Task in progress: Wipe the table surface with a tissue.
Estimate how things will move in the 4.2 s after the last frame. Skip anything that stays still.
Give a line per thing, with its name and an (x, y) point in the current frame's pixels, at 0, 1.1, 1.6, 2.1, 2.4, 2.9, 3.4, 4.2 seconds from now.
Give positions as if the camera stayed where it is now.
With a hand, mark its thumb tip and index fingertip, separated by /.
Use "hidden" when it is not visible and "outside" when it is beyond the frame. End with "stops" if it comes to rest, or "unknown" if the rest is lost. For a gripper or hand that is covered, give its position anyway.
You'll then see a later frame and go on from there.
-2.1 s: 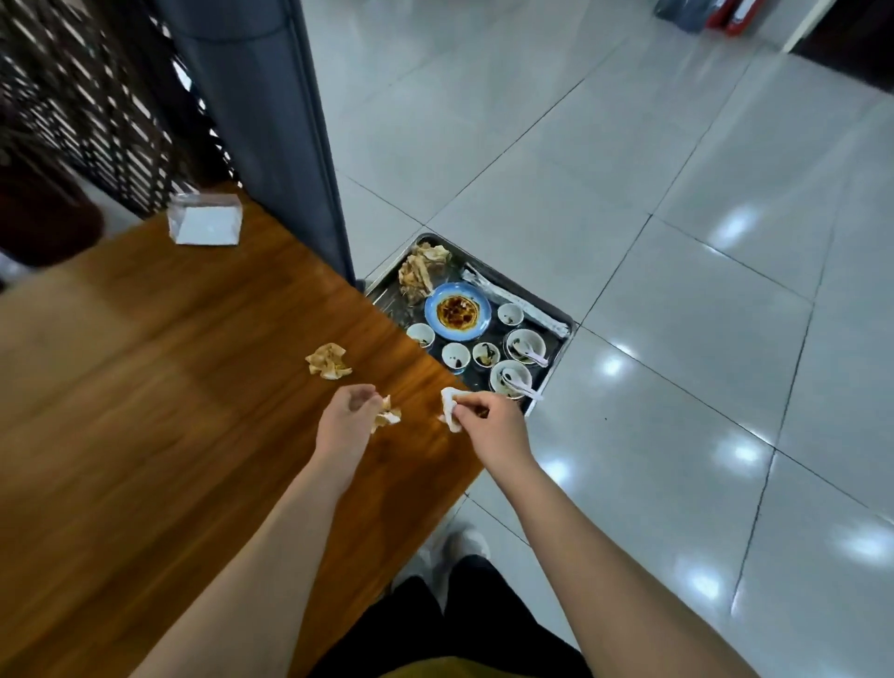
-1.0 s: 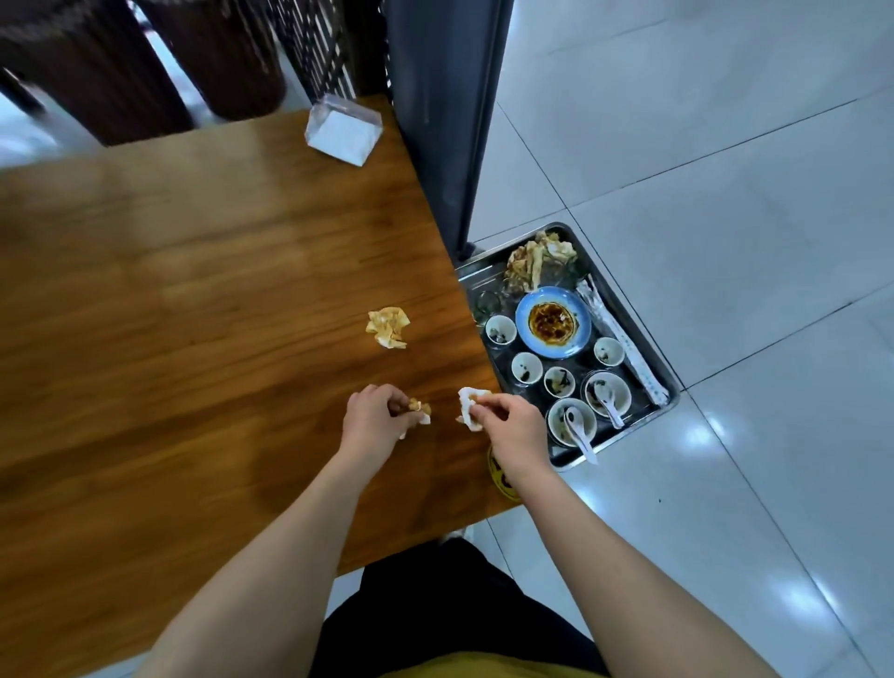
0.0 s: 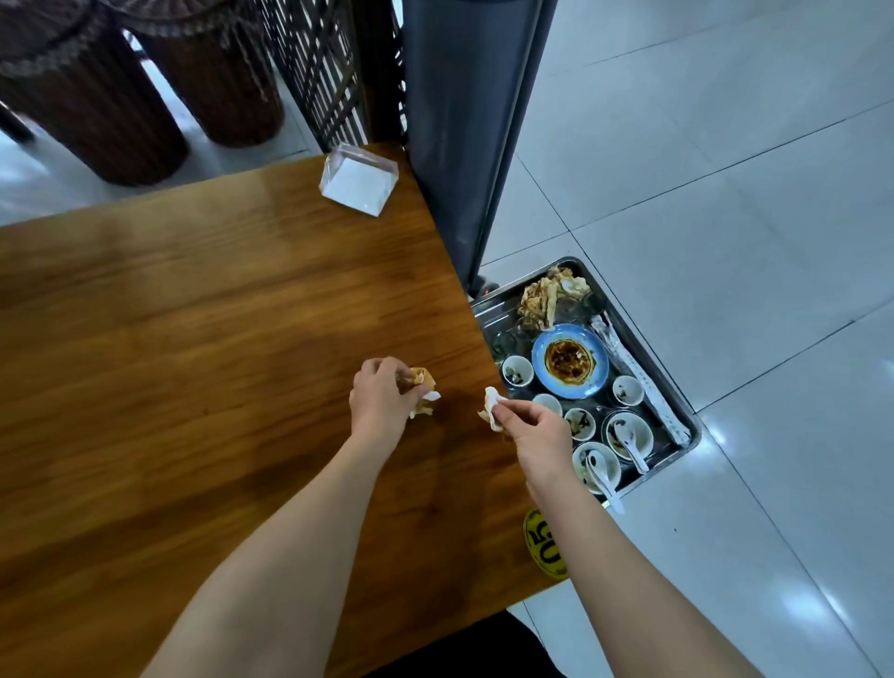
crumpled white tissue: (492, 408) (560, 421) (715, 494) (776, 466) (744, 412) (648, 320) (539, 294) (481, 323)
small stained tissue: (425, 401) (523, 430) (713, 519) (764, 522) (742, 444) (634, 350) (530, 311) (479, 331)
brown-stained crumpled tissue: (418, 382) (511, 406) (704, 495) (755, 497) (728, 422) (616, 334) (514, 304) (468, 327)
left hand: (425, 384)/(409, 372) (525, 411)/(510, 415) (754, 514)/(730, 527) (815, 520)/(794, 531) (779, 431)/(770, 450) (654, 326)/(647, 339) (535, 290)/(528, 302) (481, 313)/(477, 326)
right hand: (496, 405)/(497, 400) (580, 436)/(580, 436) (798, 528)/(806, 537) (874, 514)/(885, 521) (825, 434)/(827, 440) (702, 313)/(707, 314) (570, 274)/(565, 274) (492, 310)/(493, 311)

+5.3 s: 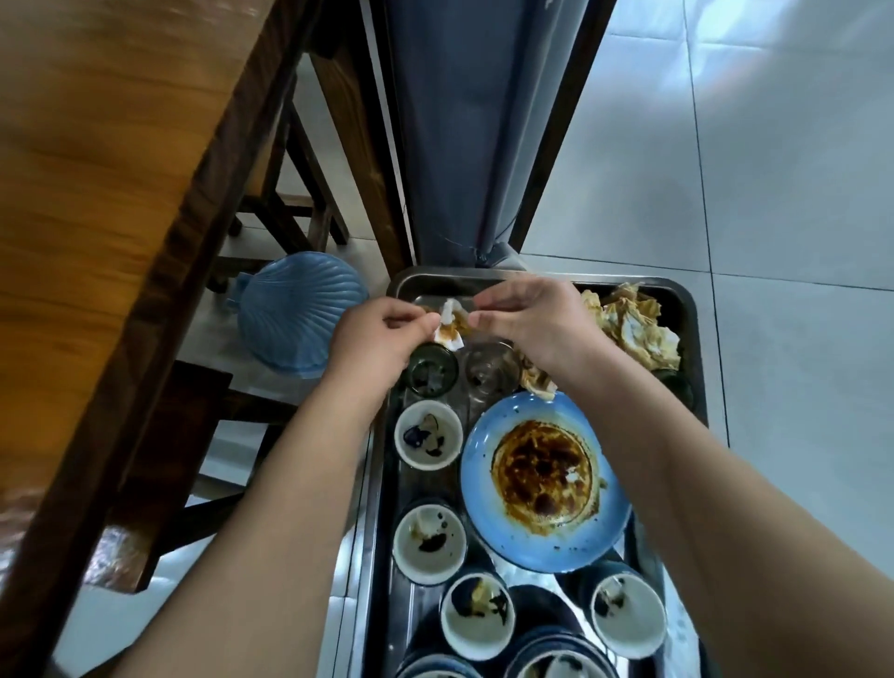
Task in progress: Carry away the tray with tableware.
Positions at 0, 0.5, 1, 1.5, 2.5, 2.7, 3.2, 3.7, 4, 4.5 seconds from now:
crumpled white tissue: (453, 316) (488, 368) stops
small stained tissue: (447, 333) (476, 378) (476, 378) (476, 378) (476, 378) (476, 378) (476, 378) hidden hidden hidden
brown-stained crumpled tissue: (430, 319) (446, 354) stops
left hand: (437, 313)/(432, 311) (495, 406)/(491, 402) (414, 485)/(407, 489) (355, 471)/(353, 483) (365, 454)/(371, 476) (361, 481)/(377, 520) (369, 536)/(376, 589) (540, 518)/(499, 555) unknown
right hand: (465, 314)/(467, 300) (561, 422)/(562, 409) (694, 524)/(704, 501) (699, 499)/(699, 507) (710, 504)/(717, 565) (721, 534)/(728, 599) (840, 672)/outside outside unknown

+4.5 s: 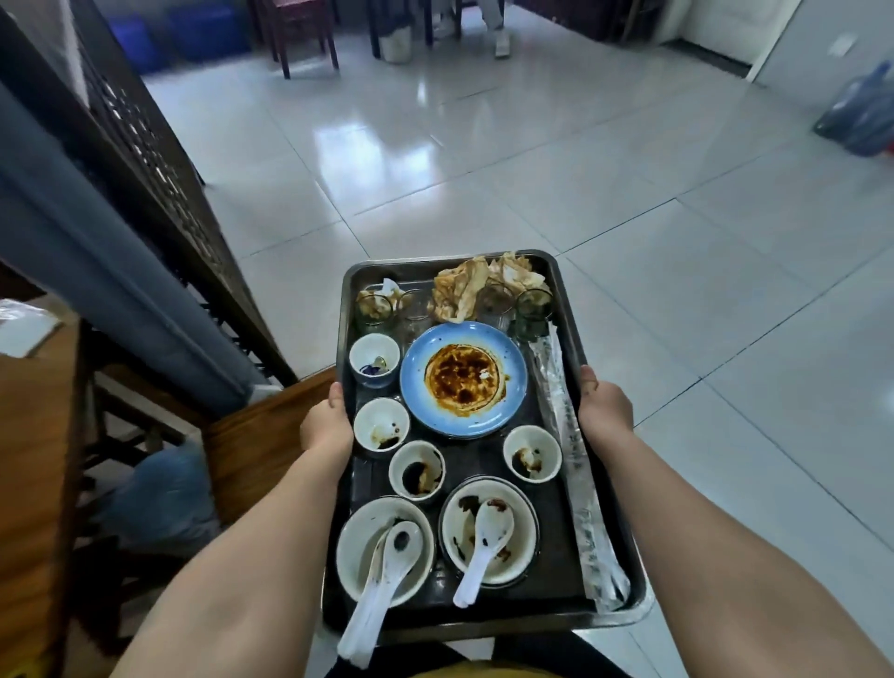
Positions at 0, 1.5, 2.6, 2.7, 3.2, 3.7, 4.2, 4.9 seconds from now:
left hand: (332, 382)/(341, 416) (356, 188)/(361, 222) (308, 107)/(315, 138) (298, 100)/(306, 130) (274, 58)/(280, 87) (264, 32)/(272, 57) (235, 24)/(245, 48) (193, 4)/(201, 26)
right hand: (588, 363)/(588, 409) (523, 154)/(528, 182) (426, 74)/(435, 94) (414, 69)/(423, 87) (382, 40)/(391, 61) (358, 7)/(369, 31) outside/(331, 13) outside

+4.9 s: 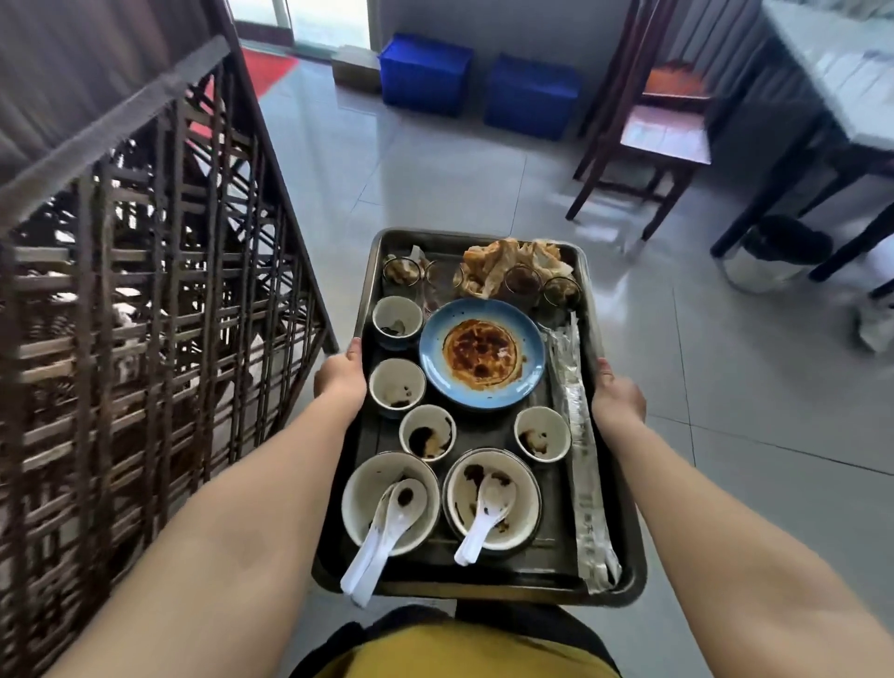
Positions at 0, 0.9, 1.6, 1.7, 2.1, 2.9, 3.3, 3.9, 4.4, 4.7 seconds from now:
left hand: (353, 339)/(350, 370) (395, 168)/(391, 203) (397, 86)/(399, 115) (400, 81)/(405, 106) (415, 51)/(413, 80) (408, 2)/(410, 23) outside/(419, 5) outside outside outside
right hand: (604, 357)/(595, 402) (569, 167)/(565, 202) (541, 94)/(539, 126) (538, 90)/(537, 120) (536, 56)/(534, 86) (510, 7)/(510, 32) outside/(511, 17) outside outside outside

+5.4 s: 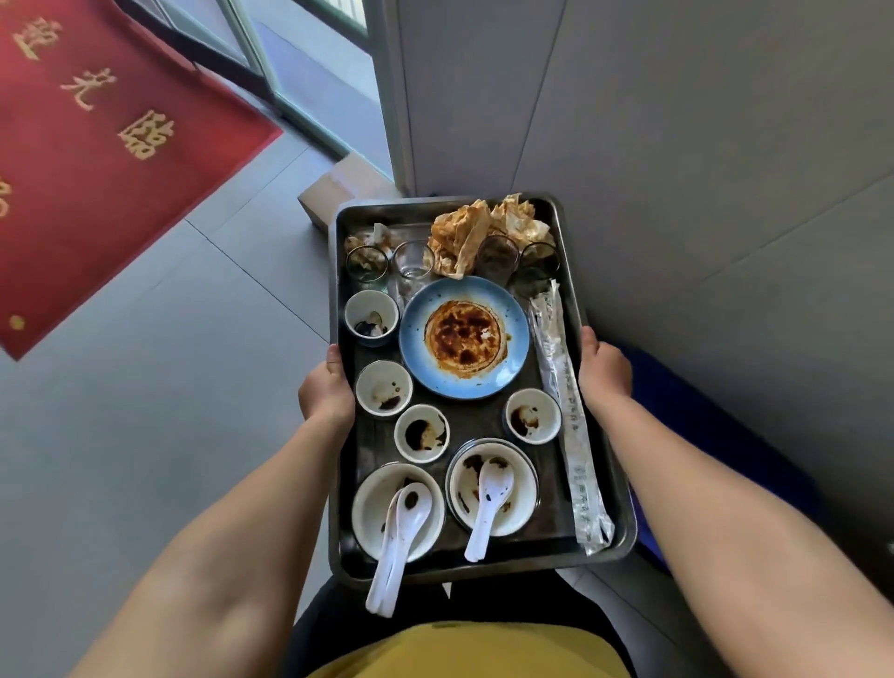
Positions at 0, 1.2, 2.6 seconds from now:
metal tray with tableware: (465, 380) (465, 380) (464, 302)
left hand: (328, 344)/(344, 379) (378, 321)/(397, 336) (414, 339)/(421, 348)
right hand: (590, 327)/(582, 365) (525, 236)/(528, 256) (520, 257)/(513, 261)

